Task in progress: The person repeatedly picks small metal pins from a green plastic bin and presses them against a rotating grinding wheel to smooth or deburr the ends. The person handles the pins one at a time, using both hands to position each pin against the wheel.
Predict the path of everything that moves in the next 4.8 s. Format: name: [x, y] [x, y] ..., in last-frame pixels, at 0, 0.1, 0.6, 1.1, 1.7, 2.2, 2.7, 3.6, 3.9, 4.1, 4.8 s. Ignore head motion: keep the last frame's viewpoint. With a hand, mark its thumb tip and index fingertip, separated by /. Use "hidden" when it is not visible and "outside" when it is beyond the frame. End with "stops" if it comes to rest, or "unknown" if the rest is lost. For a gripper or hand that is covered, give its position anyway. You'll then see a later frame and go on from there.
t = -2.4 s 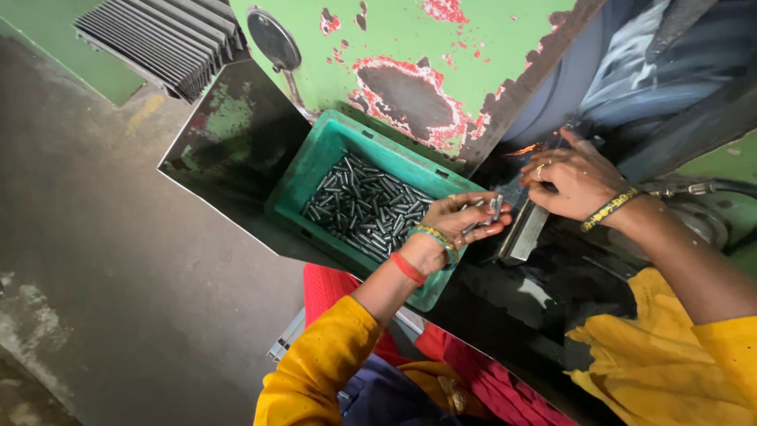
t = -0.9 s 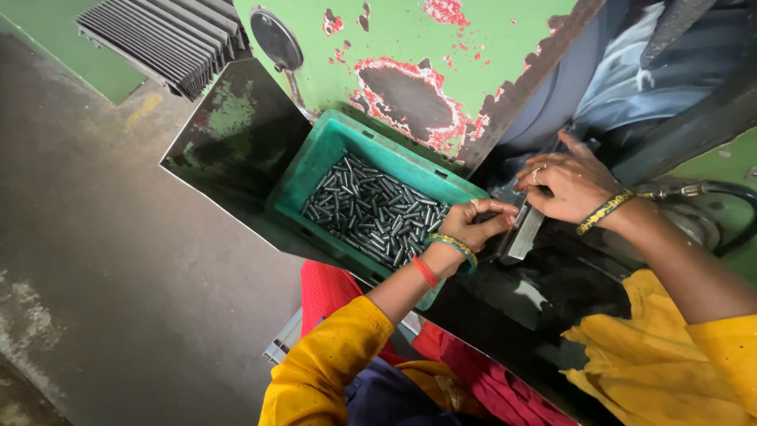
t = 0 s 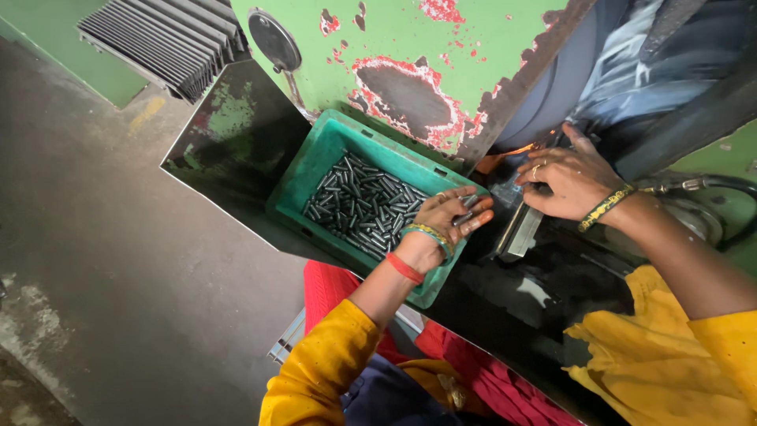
handful of small metal pins: [466, 211] [464, 210] [492, 207] [434, 195] [494, 213] [490, 196] [495, 212] hidden hidden hidden hidden
left hand: [469, 205]/[475, 186] [466, 207]/[475, 187] [515, 209]/[520, 202] [427, 186]/[440, 175] [510, 213]/[509, 200] [481, 183]/[497, 169] [499, 220]/[503, 199] [485, 179]/[472, 160] [428, 232]/[406, 201] [410, 228]/[411, 186] [411, 220]/[419, 199]

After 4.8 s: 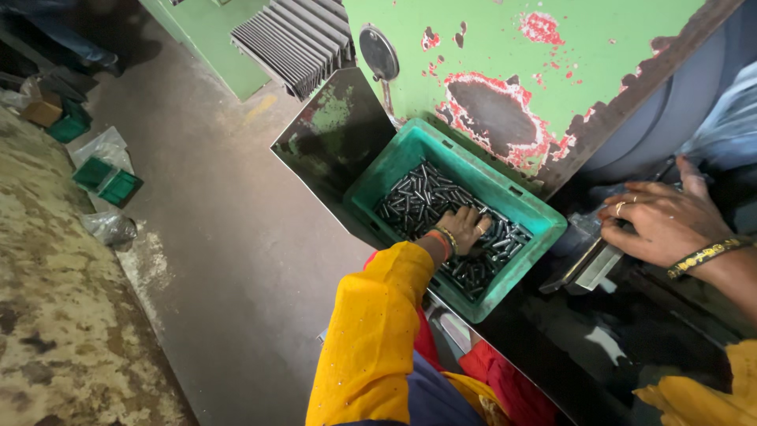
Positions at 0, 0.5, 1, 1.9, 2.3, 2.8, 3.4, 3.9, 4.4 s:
handful of small metal pins: hidden [485, 228] [482, 213] [556, 227] [561, 231] [539, 230] [547, 227] [569, 245] [543, 233]
left hand: [473, 237]/[485, 218] [477, 235]/[491, 219] [476, 196]/[481, 208] [594, 245]/[581, 231] [581, 233]/[592, 231] [545, 220]/[559, 207] [561, 223]/[566, 215] [587, 221]/[598, 223] [544, 226]/[558, 212]
right hand: [606, 232]/[609, 219] [607, 225]/[605, 214] [602, 225]/[606, 215] [610, 222]/[608, 212] [603, 220]/[600, 206] [606, 230]/[604, 216] [610, 221]/[607, 215] [598, 236]/[600, 211] [606, 230]/[605, 222]

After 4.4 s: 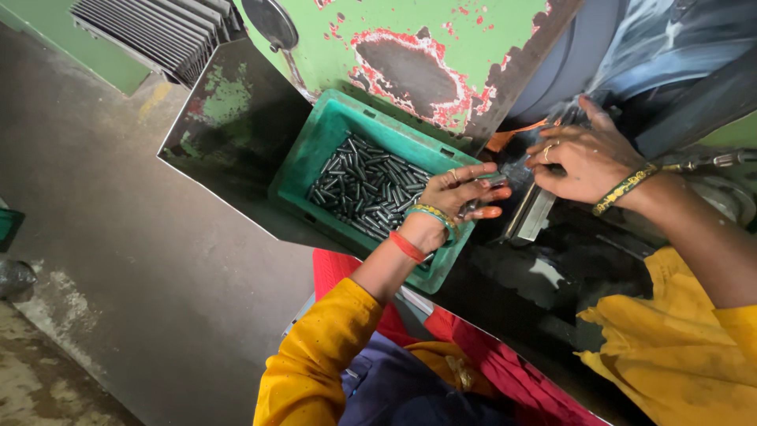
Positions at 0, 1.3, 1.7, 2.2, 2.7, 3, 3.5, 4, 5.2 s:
handful of small metal pins: [483, 193] [436, 198] [486, 190] [503, 195] [433, 194] [444, 188] [501, 191] [494, 178] [510, 192]
left hand: [483, 186]/[493, 168] [432, 195]/[438, 185] [512, 188]/[509, 180] [519, 180]/[523, 181] [433, 166]/[439, 167] [449, 196]/[446, 172] [526, 190]/[528, 180] [498, 187]/[498, 160] [508, 203]/[513, 180]

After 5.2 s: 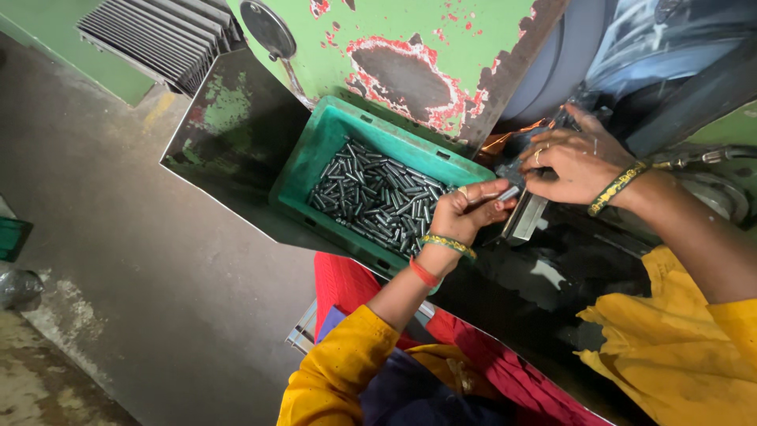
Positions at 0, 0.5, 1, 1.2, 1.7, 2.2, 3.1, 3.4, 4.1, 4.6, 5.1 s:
handful of small metal pins: hidden hidden hidden hidden hidden hidden [415, 202] [473, 201] [503, 198] [446, 193] [497, 199]
left hand: [502, 208]/[506, 185] [514, 207]/[507, 185] [485, 173]/[478, 156] [434, 216]/[408, 198] [399, 250]/[390, 202] [393, 231]/[393, 207] [413, 181]/[421, 170] [493, 191]/[488, 192] [510, 170]/[519, 179] [448, 180]/[454, 171] [520, 194]/[523, 193]
right hand: [531, 185]/[528, 173] [534, 181]/[529, 171] [547, 199]/[539, 175] [543, 192]/[540, 173] [539, 188]/[538, 175] [540, 186]/[541, 176] [544, 184]/[538, 173] [543, 181]/[539, 173] [529, 196]/[523, 173] [540, 187]/[536, 177] [532, 185]/[523, 167]

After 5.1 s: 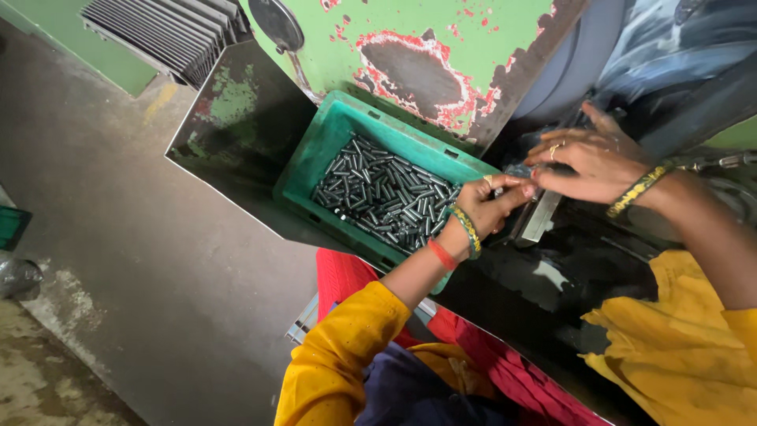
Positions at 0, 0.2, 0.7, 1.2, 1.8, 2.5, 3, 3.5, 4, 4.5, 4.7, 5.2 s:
handful of small metal pins: [502, 194] [500, 195] [455, 189] [499, 194] [499, 196] [454, 190] [508, 190] [503, 193] [476, 187] [490, 180] [498, 195] [461, 175]
left hand: [525, 190]/[528, 189] [508, 167]/[526, 169] [450, 181]/[465, 168] [521, 187]/[519, 182] [509, 170]/[520, 169] [459, 187]/[459, 166] [510, 205]/[521, 172] [520, 193]/[516, 188] [478, 179]/[481, 161] [481, 178]/[488, 169] [519, 194]/[520, 184] [454, 144]/[459, 144]

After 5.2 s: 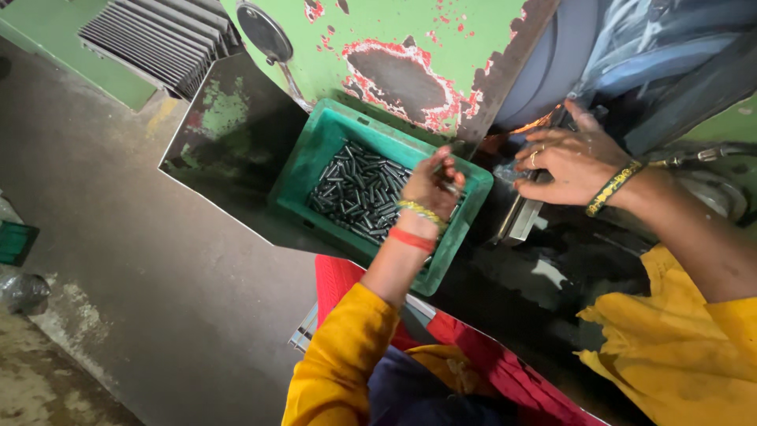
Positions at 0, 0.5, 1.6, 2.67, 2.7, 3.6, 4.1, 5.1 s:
handful of small metal pins: [450, 183] [492, 189] hidden hidden hidden hidden hidden hidden
handful of small metal pins: hidden hidden hidden hidden hidden [409, 205] [399, 193] [489, 198]
left hand: [442, 154]/[447, 153] [489, 200]/[492, 183] [445, 224]/[421, 168] [414, 214]/[397, 194] [414, 212]/[397, 193] [406, 209]/[405, 201] [390, 175]/[398, 173] [503, 198]/[509, 193]
right hand: [522, 194]/[527, 174] [531, 179]/[525, 171] [531, 191]/[527, 172] [529, 186]/[529, 172] [528, 186]/[529, 172] [517, 181]/[512, 168] [525, 188]/[527, 174] [525, 181]/[529, 176]

